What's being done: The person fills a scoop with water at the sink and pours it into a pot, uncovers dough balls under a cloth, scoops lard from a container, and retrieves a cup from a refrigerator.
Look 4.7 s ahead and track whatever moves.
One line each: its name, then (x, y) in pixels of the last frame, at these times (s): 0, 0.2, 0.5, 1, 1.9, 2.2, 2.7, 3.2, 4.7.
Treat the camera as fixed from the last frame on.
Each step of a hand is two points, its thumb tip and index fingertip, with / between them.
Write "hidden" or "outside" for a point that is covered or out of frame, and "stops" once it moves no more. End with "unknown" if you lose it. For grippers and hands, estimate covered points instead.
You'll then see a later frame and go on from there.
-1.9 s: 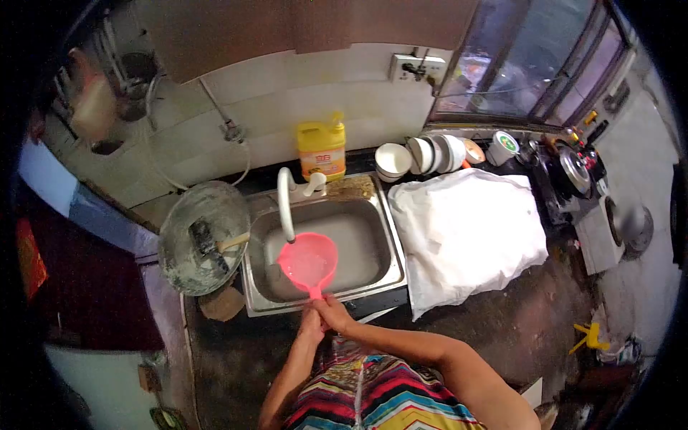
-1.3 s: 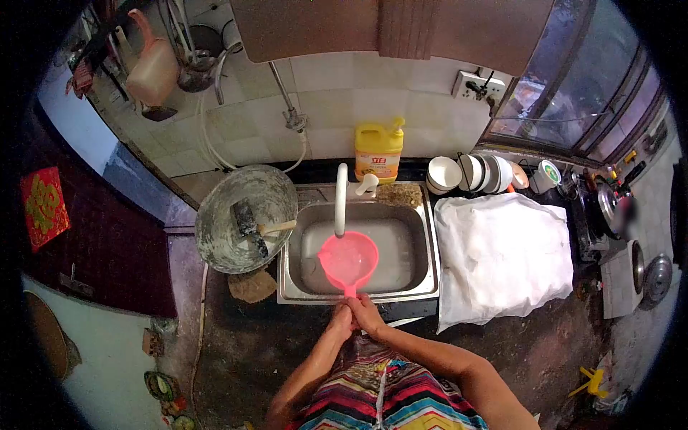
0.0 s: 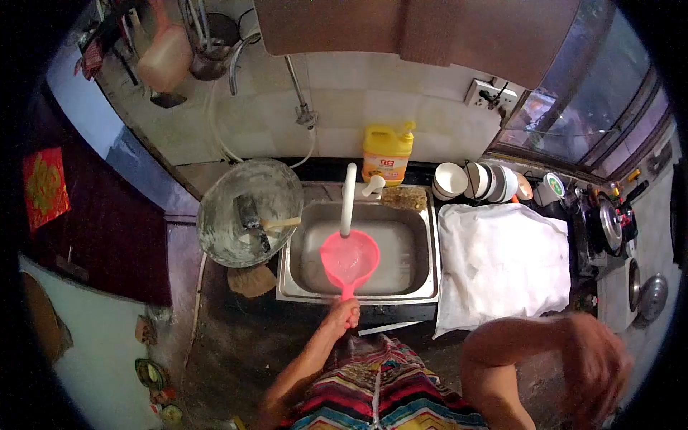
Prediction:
right hand: (554, 369)/(510, 363) outside outside (565, 401)/(542, 407) (349, 289)/(343, 304) (359, 282)/(360, 279) unknown

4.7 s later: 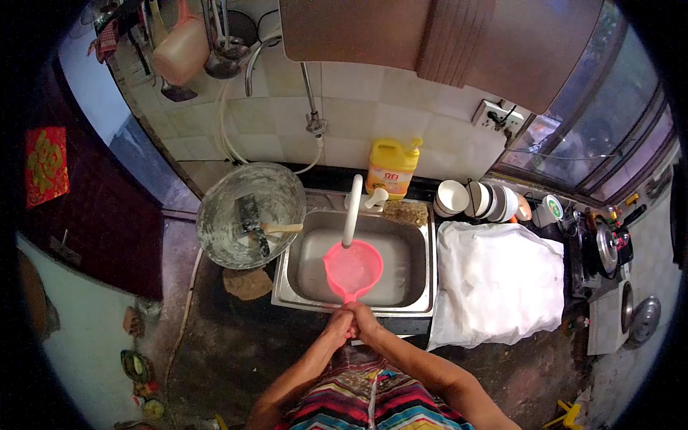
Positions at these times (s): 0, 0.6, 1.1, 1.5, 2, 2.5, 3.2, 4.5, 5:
right hand: (346, 304)/(341, 312) (345, 307)/(342, 316) (351, 310)/(348, 318) (355, 313)/(353, 320) (354, 314)/(352, 320) (348, 318)/(345, 324) stops

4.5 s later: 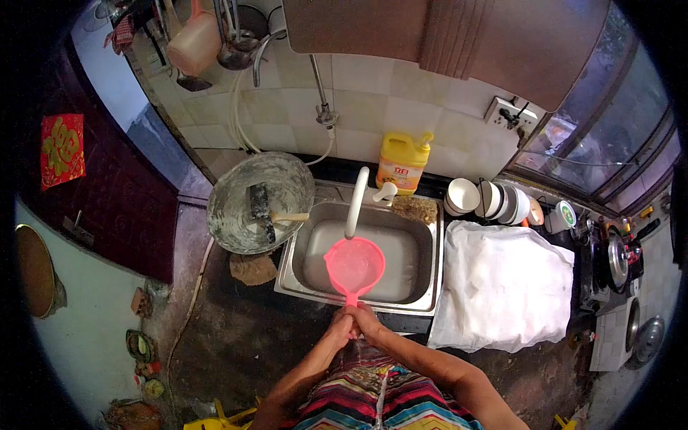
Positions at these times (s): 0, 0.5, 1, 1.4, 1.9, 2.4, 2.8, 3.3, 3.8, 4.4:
left hand: (355, 310)/(360, 315) (354, 311)/(360, 314) (353, 309)/(359, 314) (353, 310)/(358, 315) (354, 310)/(360, 313) (360, 313)/(356, 316) (355, 314)/(348, 317) (354, 320)/(347, 321) (348, 314)/(341, 318) (341, 321)/(334, 321)
right hand: (346, 309)/(343, 312) (345, 307)/(343, 311) (345, 307)/(342, 311) (345, 308)/(343, 311) (345, 308)/(344, 310) (356, 302)/(353, 307) (392, 254)/(389, 250) (382, 228)/(384, 201) stops

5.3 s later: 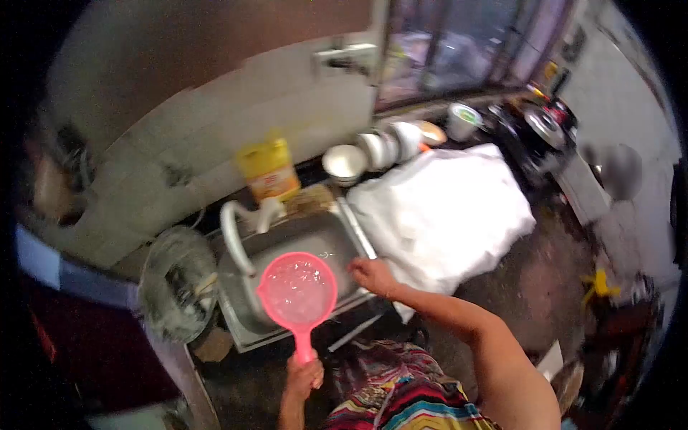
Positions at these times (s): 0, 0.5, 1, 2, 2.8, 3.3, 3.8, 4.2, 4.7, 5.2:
pink plastic water scoop: (298, 293) (513, 290) (589, 263) (620, 189) (611, 158) (606, 139) (607, 134) (610, 136) (612, 152) (606, 183)
left hand: (322, 364)/(315, 361) (494, 353)/(489, 349) (578, 286)/(576, 285) (618, 200)/(618, 200) (610, 165)/(610, 164) (606, 149)/(606, 148) (607, 146)/(606, 142) (610, 148)/(609, 147) (616, 165)/(615, 166) (614, 199)/(612, 200)
right hand: (356, 273)/(352, 269) (491, 326)/(487, 320) (544, 301)/(543, 300) (617, 200)/(613, 197) (616, 176)/(613, 174) (614, 173)/(612, 172) (611, 175)/(609, 174) (610, 177)/(608, 177) (605, 182)/(604, 181) (603, 207)/(602, 211)

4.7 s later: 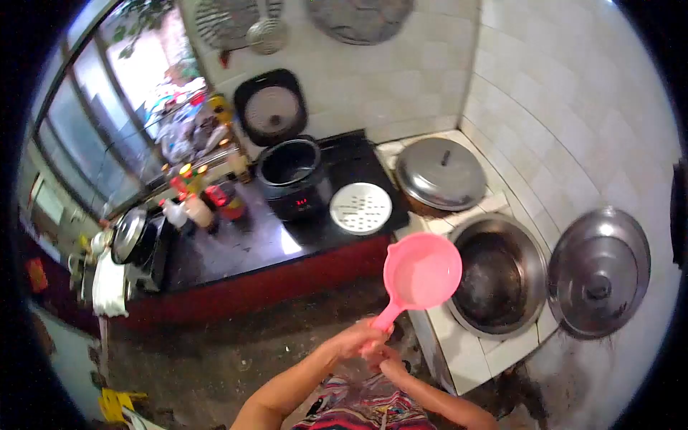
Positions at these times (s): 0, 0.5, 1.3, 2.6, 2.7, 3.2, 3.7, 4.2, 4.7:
pink plastic water scoop: (421, 273) (176, 343) (104, 382) (69, 295) (70, 291) (73, 281) stops
left hand: (387, 334)/(387, 333) (198, 390)/(201, 387) (118, 388)/(119, 390) (73, 306)/(73, 308) (74, 302)/(74, 304) (74, 294)/(74, 295) stops
right hand: (370, 354)/(366, 351) (218, 387)/(220, 390) (127, 384)/(131, 385) (74, 276)/(76, 282) (75, 272)/(76, 278) (81, 259)/(83, 264) (75, 274)/(77, 276) (90, 311)/(92, 313) (92, 310)/(93, 312)

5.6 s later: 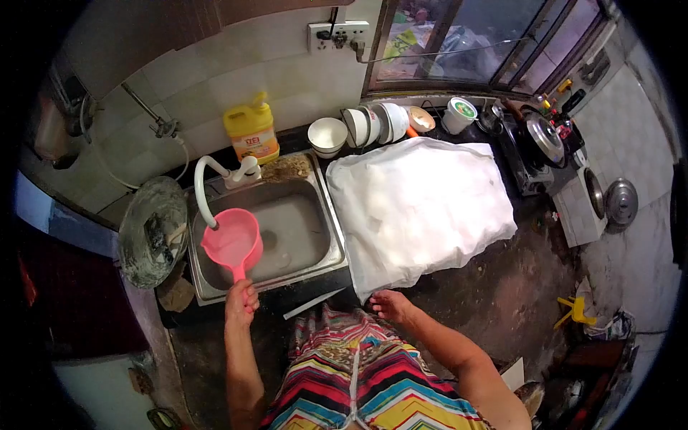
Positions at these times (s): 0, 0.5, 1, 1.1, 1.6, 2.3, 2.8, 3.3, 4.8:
white cloth: (419, 209) (421, 210) (434, 192) (435, 194) (435, 194) (435, 194) (435, 194) (435, 194) (438, 206)
right hand: (375, 295)/(374, 296) (381, 291)/(381, 295) (449, 221)/(439, 221) (432, 237)/(427, 239) (399, 281)/(407, 268) (389, 267)/(401, 251) (381, 264)/(394, 250) (392, 251)/(401, 243) (404, 283)/(399, 280)

